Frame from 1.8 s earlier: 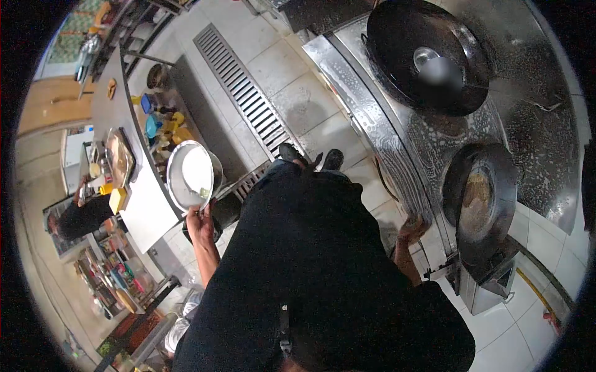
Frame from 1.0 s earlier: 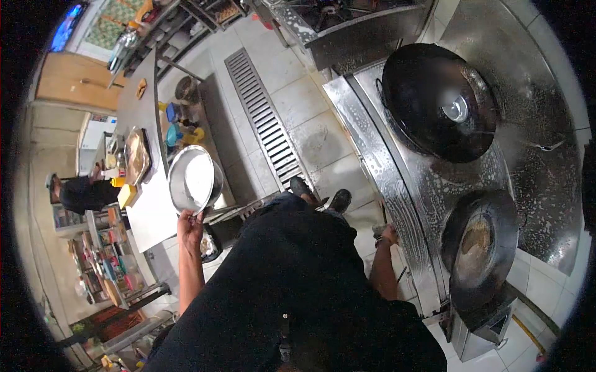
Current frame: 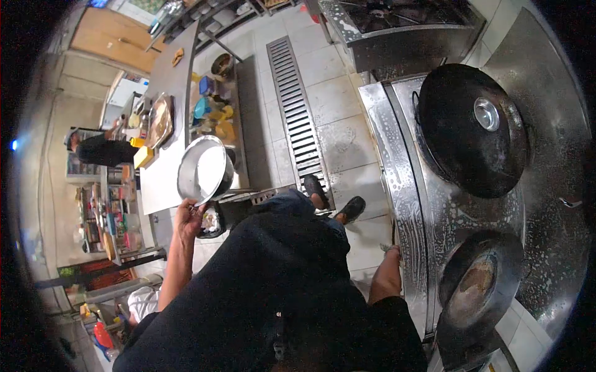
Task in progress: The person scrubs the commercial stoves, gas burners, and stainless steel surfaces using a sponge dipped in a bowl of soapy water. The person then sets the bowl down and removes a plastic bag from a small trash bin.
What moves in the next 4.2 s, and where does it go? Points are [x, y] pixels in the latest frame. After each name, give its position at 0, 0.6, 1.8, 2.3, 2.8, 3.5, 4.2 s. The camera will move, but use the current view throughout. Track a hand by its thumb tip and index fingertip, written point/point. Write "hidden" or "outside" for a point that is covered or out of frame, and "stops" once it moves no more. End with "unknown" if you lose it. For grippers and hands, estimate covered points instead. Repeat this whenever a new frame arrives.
stainless steel bowl: [205, 170] [230, 144] [268, 28] [292, 6] [269, 6] [223, 35] [210, 52]
green soapy sponge: [387, 248] [361, 161] [268, 30] outside outside outside outside
left hand: [194, 201]/[197, 197] [220, 172]/[222, 171] [249, 42]/[250, 42] [273, 16]/[275, 14] [251, 12]/[255, 14] [214, 44]/[215, 46] [205, 64]/[205, 65]
right hand: [403, 250]/[401, 244] [359, 154]/[360, 158] [266, 35]/[268, 32] outside [391, 0]/outside outside outside

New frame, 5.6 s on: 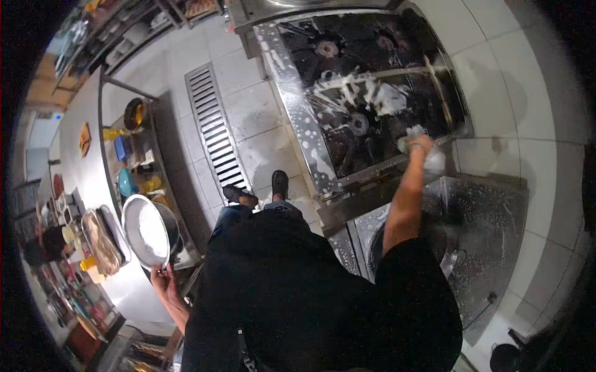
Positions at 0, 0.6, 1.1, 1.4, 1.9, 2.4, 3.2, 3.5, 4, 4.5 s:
stainless steel bowl: [149, 232] [145, 210] [140, 217] [127, 224] [120, 246] [118, 235] [119, 103] [127, 79] [138, 53] [135, 53]
green soapy sponge: [412, 139] [400, 139] [363, 158] [358, 129] [344, 149] [327, 174] [116, 106] [126, 81] [140, 57] [140, 57]
left hand: [157, 264]/[157, 260] [152, 247]/[151, 239] [144, 251]/[144, 243] [131, 257]/[132, 250] [126, 270]/[124, 264] [122, 261]/[121, 253] [113, 128]/[114, 125] [118, 102]/[117, 102] [124, 71]/[125, 70] [122, 71]/[122, 69]
right hand: [416, 140]/[418, 140] [393, 151]/[399, 143] [361, 169]/[364, 157] [355, 142]/[362, 135] [269, 149]/[278, 142] [313, 173]/[323, 170] [121, 110]/[116, 99] [128, 101]/[122, 83] [136, 71]/[138, 56] [134, 58]/[143, 51]

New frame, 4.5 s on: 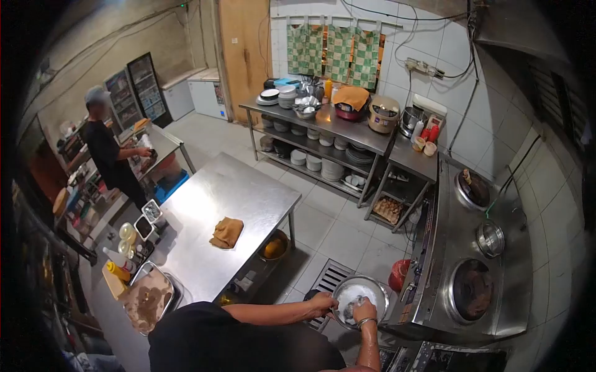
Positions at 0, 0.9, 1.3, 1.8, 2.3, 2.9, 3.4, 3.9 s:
stainless steel bowl: [359, 302] [356, 290] [355, 288] [362, 277] [350, 278] [339, 277] [343, 270] [343, 270]
green soapy sponge: [357, 304] [352, 293] [356, 284] [365, 275] [351, 276] [342, 274] stops
small red trash bin: [399, 276] [399, 276] [399, 276] [399, 276] [399, 276] [400, 276] [377, 297] [381, 282]
red plastic bag: [401, 274] [401, 274] [401, 274] [401, 274] [401, 274] [402, 275] [378, 295] [382, 280]
left hand: [338, 306]/[339, 301] [334, 297]/[336, 292] [339, 287]/[340, 284] [352, 267]/[354, 265] [343, 272]/[343, 270] [332, 272]/[332, 271] [355, 263]/[351, 258] [375, 271]/[372, 269]
right hand: [354, 303]/[362, 300] [345, 292]/[356, 291] [350, 292]/[353, 280] [362, 275]/[368, 263] [370, 267]/[374, 270] [399, 279]/[399, 280] [371, 304]/[374, 307] [386, 289]/[385, 290]

